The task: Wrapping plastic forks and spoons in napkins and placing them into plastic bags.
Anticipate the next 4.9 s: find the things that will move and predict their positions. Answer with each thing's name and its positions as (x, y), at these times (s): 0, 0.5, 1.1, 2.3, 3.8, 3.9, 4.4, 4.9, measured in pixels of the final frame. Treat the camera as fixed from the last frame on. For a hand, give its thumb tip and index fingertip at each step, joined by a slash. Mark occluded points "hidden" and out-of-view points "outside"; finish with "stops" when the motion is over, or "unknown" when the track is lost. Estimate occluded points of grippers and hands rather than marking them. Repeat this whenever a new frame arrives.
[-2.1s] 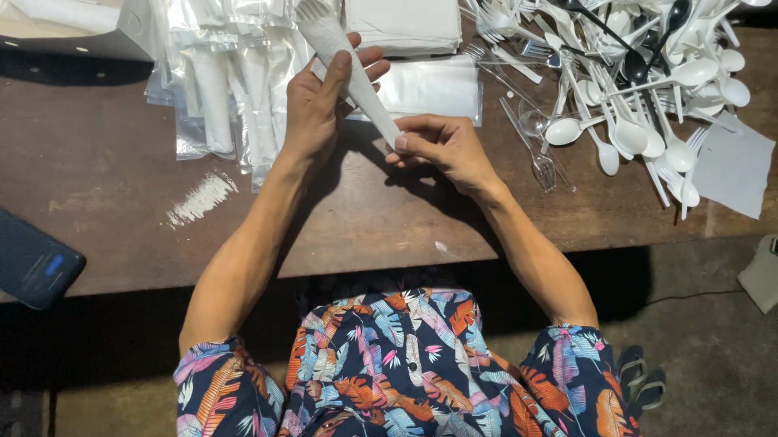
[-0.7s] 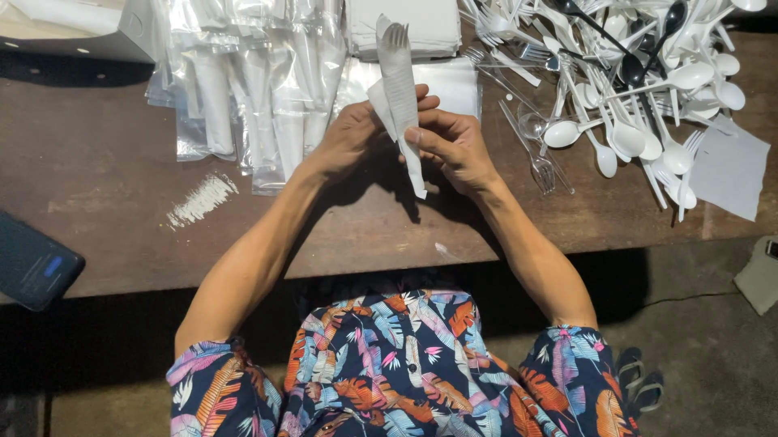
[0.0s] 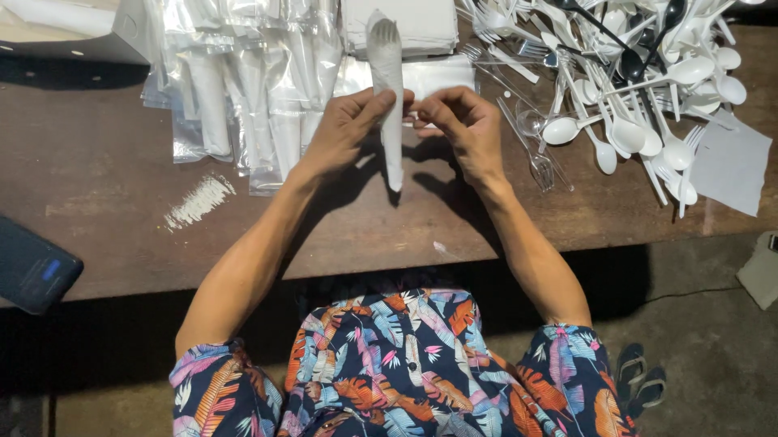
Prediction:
napkin-wrapped fork and spoon: (389, 102) (416, 133) (463, 97) (501, 87) (475, 115) (471, 116) (458, 127) (502, 92)
clear plastic bag: (419, 75) (419, 75) (419, 75) (429, 100) (393, 144) (396, 146) (388, 147) (381, 144)
left hand: (395, 94)/(411, 102) (425, 135)/(433, 145) (427, 155)/(432, 164) (431, 95)/(419, 89) (413, 76)/(424, 110) (418, 77)/(423, 113) (409, 80)/(412, 97) (406, 75)/(407, 82)
right hand: (421, 99)/(425, 97) (415, 110)/(403, 116) (473, 73)/(459, 70) (505, 60)/(493, 54) (468, 116)/(453, 100) (462, 120)/(448, 109) (446, 134)/(439, 119) (507, 83)/(497, 73)

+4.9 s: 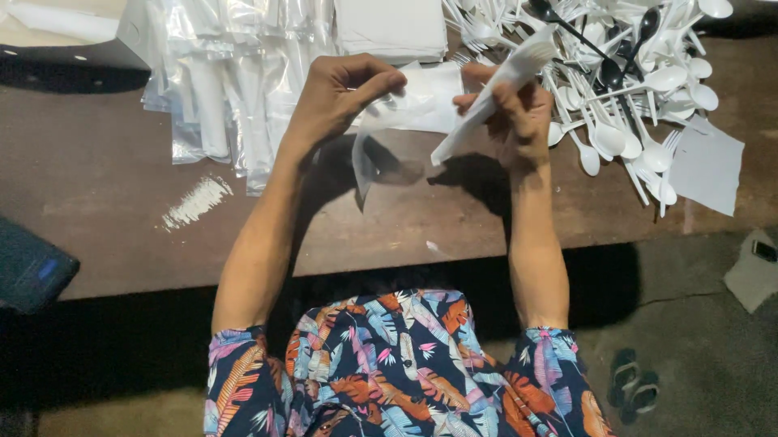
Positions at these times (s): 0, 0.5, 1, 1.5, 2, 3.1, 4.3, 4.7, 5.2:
napkin-wrapped fork and spoon: (492, 95) (537, 78) (483, 92) (456, 99) (437, 107) (403, 110) (403, 149) (420, 145) (418, 144)
clear plastic bag: (383, 131) (391, 137) (410, 142) (408, 139) (410, 139) (397, 117) (392, 150) (409, 147) (410, 142)
left hand: (402, 77)/(403, 85) (428, 111)/(425, 104) (439, 123)/(421, 92) (440, 116)/(420, 63) (439, 123)/(413, 99) (435, 115)/(424, 67) (422, 136)/(401, 118) (412, 166)/(392, 133) (407, 168)/(399, 144)
right hand: (497, 86)/(487, 77) (569, 73)/(569, 43) (497, 85)/(492, 65) (468, 91)/(462, 84) (446, 100)/(448, 80) (452, 97)/(451, 100) (444, 96)/(444, 87) (458, 86)/(460, 73) (483, 75)/(474, 69)

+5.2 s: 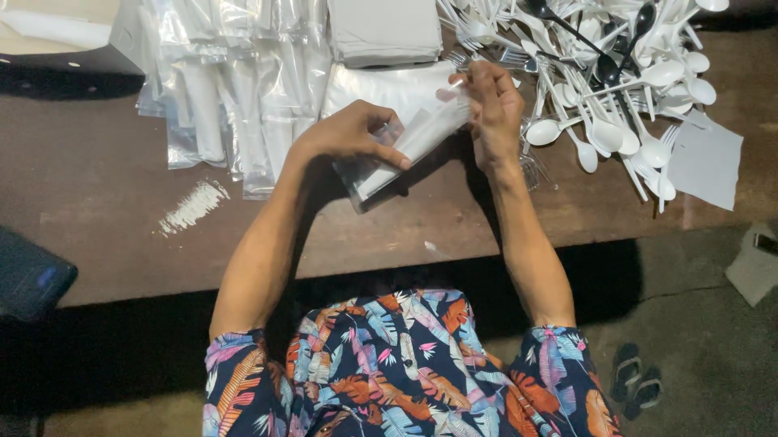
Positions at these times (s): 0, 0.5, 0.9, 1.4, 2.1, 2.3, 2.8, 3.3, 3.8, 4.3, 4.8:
napkin-wrapped fork and spoon: (416, 143) (426, 133) (434, 109) (410, 110) (386, 154) (384, 153) (386, 151) (389, 147) (398, 146) (413, 122) (417, 115)
clear plastic bag: (407, 142) (419, 131) (432, 99) (408, 101) (384, 147) (383, 146) (384, 144) (384, 141) (391, 141) (405, 118) (409, 111)
paper-wrapped toothpick: (499, 72) (499, 72) (499, 72) (499, 72) (499, 83) (515, 92) (458, 111) (423, 113) (414, 107) hidden hidden
left hand: (405, 167)/(397, 144) (397, 170)/(373, 138) (396, 100)/(389, 70) (383, 121)/(384, 94) (357, 158)/(368, 144) (354, 154)/(368, 138) (355, 153)/(367, 139) (365, 154)/(376, 140) (372, 160)/(383, 133) (394, 149)/(399, 119) (400, 137)/(398, 108)
right hand: (479, 73)/(471, 66) (456, 86)/(469, 81) (489, 65)/(512, 61) (518, 48)/(513, 48) (515, 90)/(512, 89) (536, 88)/(528, 82) (480, 112)/(480, 99) (437, 95)/(442, 82) (443, 76)/(437, 66) (438, 73)/(454, 37) (414, 84)/(426, 73)

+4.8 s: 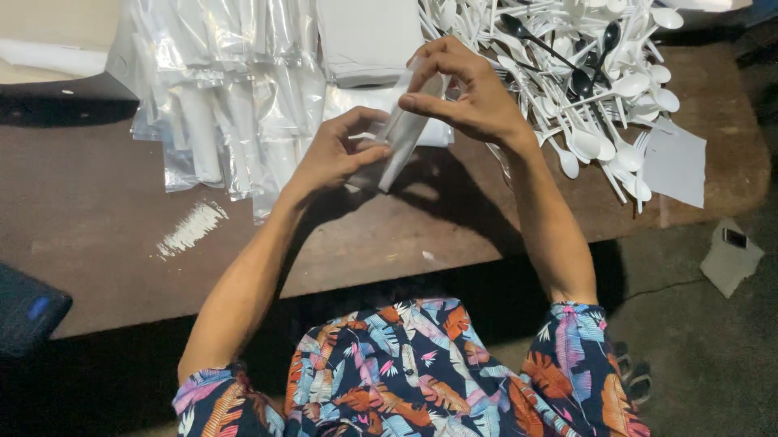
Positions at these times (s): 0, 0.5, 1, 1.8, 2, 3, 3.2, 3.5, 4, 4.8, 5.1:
napkin-wrapped fork and spoon: (407, 131) (411, 121) (407, 117) (386, 79) (376, 85) (249, 123) (228, 115) (215, 104) (212, 106) (185, 15) (187, 4)
clear plastic bag: (399, 127) (403, 119) (402, 114) (382, 79) (371, 85) (243, 122) (222, 115) (209, 104) (205, 106) (180, 15) (184, 5)
left hand: (391, 152)/(388, 125) (397, 162)/(390, 124) (397, 153)/(394, 143) (378, 138)/(368, 121) (370, 139)/(356, 124) (247, 196)/(236, 187) (209, 194)/(216, 202) (186, 190)/(200, 198) (183, 178)/(196, 190) (166, 80)/(178, 99) (174, 68)/(174, 92)
right hand: (404, 102)/(414, 92) (396, 106)/(394, 90) (392, 92)/(398, 73) (387, 86)/(403, 81) (373, 92)/(382, 84) (239, 54)/(240, 41) (226, 40)/(226, 33) (206, 32)/(205, 30) (198, 50)/(198, 33) outside outside

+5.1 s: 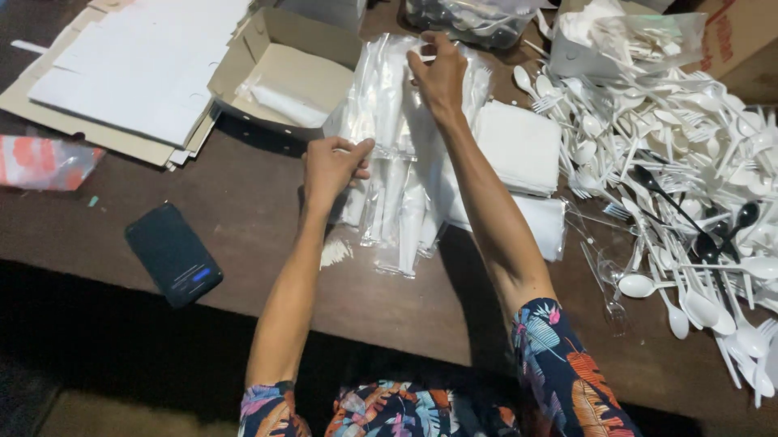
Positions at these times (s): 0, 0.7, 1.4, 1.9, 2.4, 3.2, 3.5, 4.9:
napkin-wrapped fork and spoon: (391, 97) (415, 102) (415, 102) (415, 102) (415, 102) (415, 102) (415, 102) hidden
clear plastic bag: (389, 97) (413, 101) (413, 101) (413, 101) (413, 101) (413, 101) (413, 101) hidden
bunch of paper-wrapped toothpicks: hidden hidden hidden (637, 56) (680, 152) (587, 280) stops
white napkin with a dark speck: (518, 146) (518, 146) (518, 146) (518, 146) (518, 146) (518, 146) (518, 146) (526, 163)
left hand: (372, 142)/(363, 156) (537, 120)/(526, 106) (626, 59)/(611, 64) (627, 59)/(625, 58) (647, 136)/(650, 130) (558, 237)/(563, 225) (509, 245)/(510, 229) (478, 184)/(482, 166)
right hand: (410, 50)/(421, 36) (664, 72)/(668, 60) (613, 66)/(637, 52) unknown

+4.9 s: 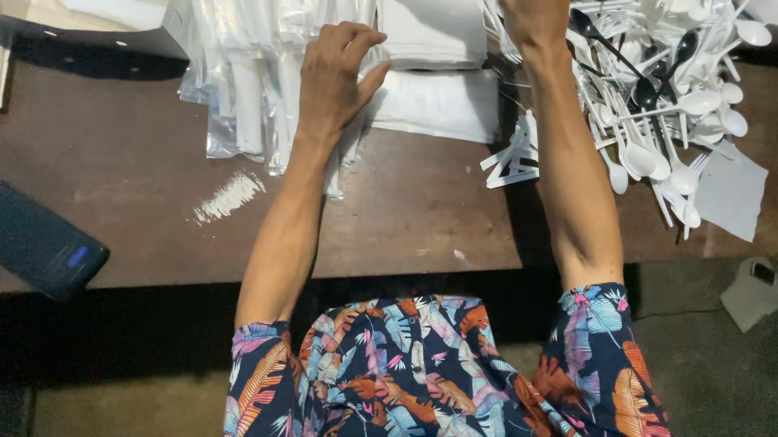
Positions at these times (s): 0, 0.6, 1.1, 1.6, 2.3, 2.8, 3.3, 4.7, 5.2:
white napkin with a dark speck: (434, 24) (435, 162) (436, 168) (601, 139) (680, 185) (721, 184) (739, 193) (739, 193) hidden
plain white napkin: hidden hidden hidden (507, 32) (507, 32) (507, 32) (507, 32) (453, 1) (435, 171)
left hand: (383, 66)/(380, 39) (389, 184)/(412, 166) (420, 198)/(417, 176) unknown
right hand: (460, 12)/(461, 11) (452, 199)/(440, 192) (450, 210)/(447, 203) (659, 135)/(657, 136) (700, 191)/(712, 175) (759, 194)/outside (655, 91)/(676, 73) (464, 28)/(463, 26) (447, 238)/(446, 215)

